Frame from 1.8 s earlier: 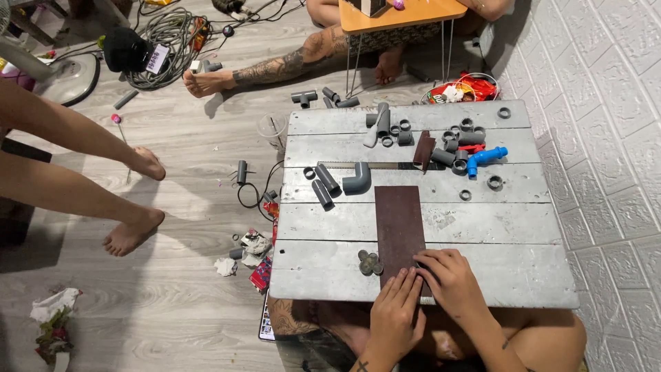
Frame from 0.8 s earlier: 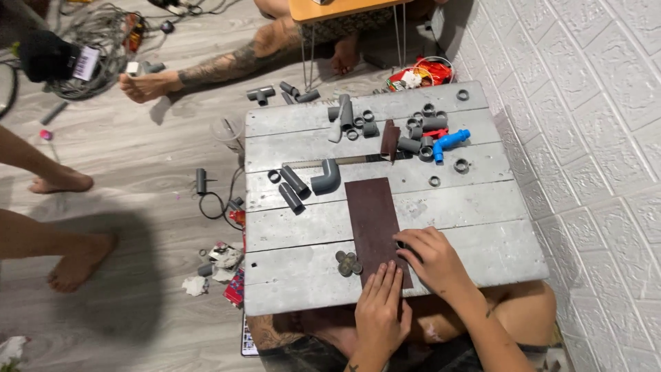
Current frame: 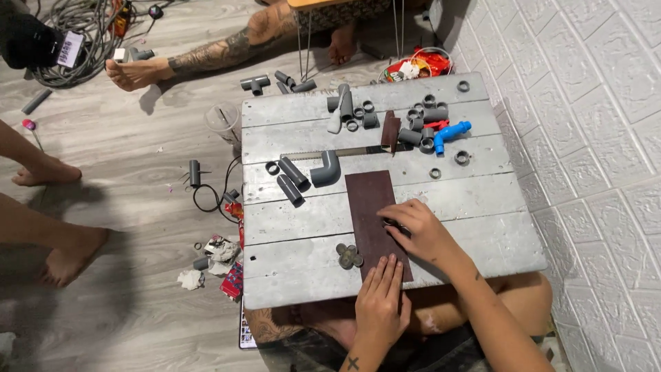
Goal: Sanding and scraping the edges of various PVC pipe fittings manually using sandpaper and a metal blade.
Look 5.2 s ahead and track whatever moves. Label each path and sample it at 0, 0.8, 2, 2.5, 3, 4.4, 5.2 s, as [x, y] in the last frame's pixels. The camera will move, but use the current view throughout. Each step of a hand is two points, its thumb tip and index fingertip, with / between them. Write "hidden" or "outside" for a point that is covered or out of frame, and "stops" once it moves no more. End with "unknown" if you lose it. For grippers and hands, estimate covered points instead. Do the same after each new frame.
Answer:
flat brown sandpaper sheet: [377, 227] [378, 224] [375, 206] [384, 212] [381, 214] [384, 219] [393, 197]
small grey PVC ring: [389, 221] [381, 220] [372, 199] [375, 207] [377, 198] [391, 179] [392, 149]
left hand: [401, 296]/[399, 264] [401, 287]/[398, 256] [389, 240]/[379, 248] [366, 176]/[363, 170] [363, 185]/[363, 169] [369, 199]/[365, 160] [377, 166]/[373, 143]
right hand: [392, 228]/[380, 212] [385, 226]/[376, 215] [384, 204]/[372, 195] [386, 210]/[369, 203] [378, 206]/[370, 197] [391, 186]/[384, 175] [392, 157]/[388, 146]

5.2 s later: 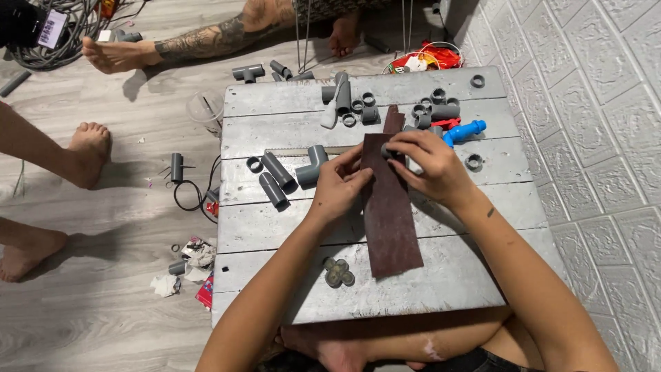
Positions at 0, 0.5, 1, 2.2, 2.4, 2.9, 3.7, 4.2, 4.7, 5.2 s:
small grey PVC ring: [389, 151] [382, 161] [382, 162] [381, 187] [380, 187] [380, 187] [380, 187] hidden hidden hidden
left hand: [372, 169]/[368, 141] [370, 165]/[368, 144] [375, 181]/[376, 148] [350, 166]/[367, 125] [323, 141]/[348, 106] [289, 133]/[347, 107] [252, 128]/[332, 93] [263, 130]/[335, 99] [265, 136]/[325, 98] [288, 139]/[330, 107]
right hand: [390, 160]/[385, 147] [386, 164]/[380, 159] [385, 163]/[387, 150] [375, 196]/[376, 176] [386, 171]/[393, 171] [294, 243]/[261, 206] [361, 199]/[329, 164] [307, 208]/[273, 203] [344, 196]/[336, 189] [342, 199]/[339, 195]

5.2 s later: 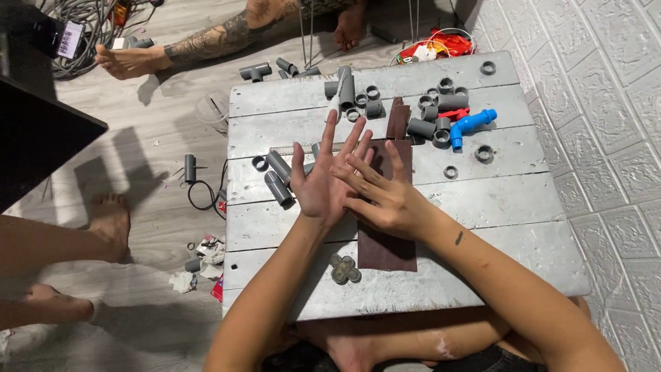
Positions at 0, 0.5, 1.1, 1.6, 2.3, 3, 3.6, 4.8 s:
left hand: [291, 143]/[332, 109] [297, 145]/[332, 110] [302, 145]/[337, 112] [305, 147]/[342, 114] [296, 142]/[334, 111] [309, 146]/[344, 113] [292, 149]/[333, 113] [343, 267]/[347, 249]
right hand: [346, 201]/[344, 197] [347, 194]/[349, 192] [350, 201]/[350, 202] [353, 198]/[352, 196] [346, 199]/[344, 197] [353, 193]/[351, 186] [333, 236]/[325, 185] [385, 193]/[375, 180]

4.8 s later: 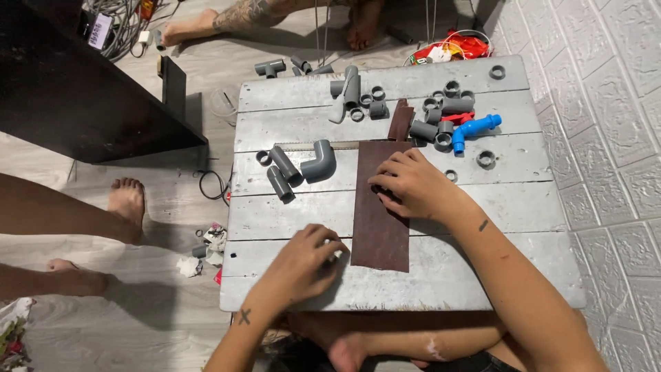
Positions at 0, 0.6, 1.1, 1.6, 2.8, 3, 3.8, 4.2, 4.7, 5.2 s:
small grey PVC ring: [378, 187] [369, 184] [413, 157] [437, 160] stops
cluster of coin-like discs: [335, 258] [321, 242] [310, 230] stops
short grey PVC pipe: [285, 165] [285, 165] [285, 165] [285, 165] [285, 165] [285, 165] [292, 156] [328, 200] [374, 273] [381, 269]
left hand: [336, 265]/[341, 248] [359, 195]/[362, 172] [308, 225]/[303, 239] [238, 293]/[229, 274] [297, 197]/[282, 175] [297, 191]/[281, 170] [308, 165]/[298, 153] [345, 219]/[341, 192] [375, 290]/[385, 258] [369, 294]/[379, 260]
right hand: [383, 194]/[374, 180] [374, 192]/[371, 178] [409, 163]/[415, 151] [556, 220]/[564, 202] [570, 270]/[576, 243] [572, 269]/[574, 243] [560, 260]/[561, 236] [478, 220]/[478, 205] [387, 131]/[383, 128] [387, 145]/[393, 137]

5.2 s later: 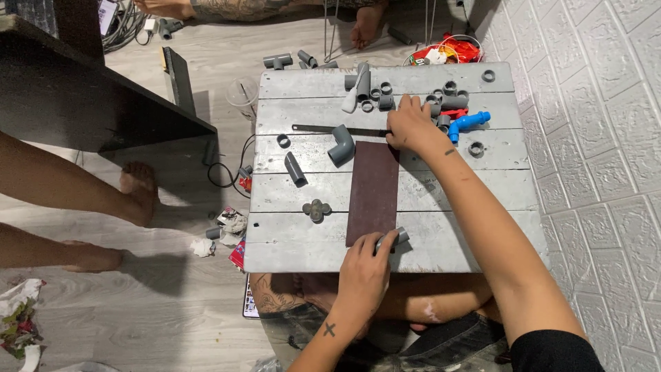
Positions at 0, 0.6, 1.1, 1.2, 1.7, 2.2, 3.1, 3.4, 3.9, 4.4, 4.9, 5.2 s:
short grey PVC pipe: [393, 239] [383, 222] [405, 197] [405, 199] [409, 211] [407, 210] [485, 286] [438, 261] [387, 231] [435, 217] [414, 208] [416, 213]
metal saw blade with black handle: [356, 131] [513, 86] [530, 115] [589, 93] [587, 146] [572, 183] [462, 221] [449, 209] [390, 180] [476, 220] [459, 214] [447, 222]
left hand: [382, 261]/[393, 230] [375, 235]/[377, 213] [393, 209]/[401, 188] [395, 210]/[403, 184] [330, 200]/[333, 203] [380, 221]/[376, 195] [439, 297]/[448, 265] [405, 276]/[407, 249] [369, 240]/[369, 224] [415, 224]/[414, 208] [393, 213]/[396, 198] [396, 221]/[395, 205]
right hand: [394, 135]/[399, 129] [485, 105]/[471, 99] [539, 159]/[531, 171] [541, 162]/[526, 169] [550, 193]/[528, 182] [531, 260]/[512, 252] [495, 282]/[486, 276] [451, 273]/[460, 277] [408, 242]/[424, 231] [487, 262]/[475, 270] [482, 269]/[472, 277] [473, 273]/[467, 277]

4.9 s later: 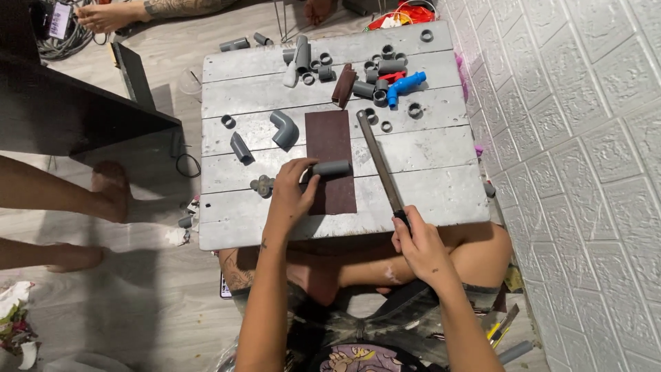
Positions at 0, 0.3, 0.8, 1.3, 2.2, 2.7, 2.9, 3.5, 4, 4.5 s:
short grey PVC pipe: [330, 167] [337, 173] [345, 177] [367, 175] [352, 169] [364, 164] stops
left hand: [318, 176]/[319, 161] [325, 184]/[323, 169] [347, 185]/[341, 165] [366, 180]/[362, 164] [351, 178]/[347, 160] [362, 172]/[360, 155] stops
right hand: [401, 219]/[395, 227] [394, 224]/[393, 229] [403, 230]/[404, 230] [411, 231]/[402, 236] [405, 232]/[400, 233] [399, 221]/[397, 224] [401, 219]/[399, 222] [390, 223]/[391, 224] [388, 224]/[391, 220] [404, 221]/[409, 227]

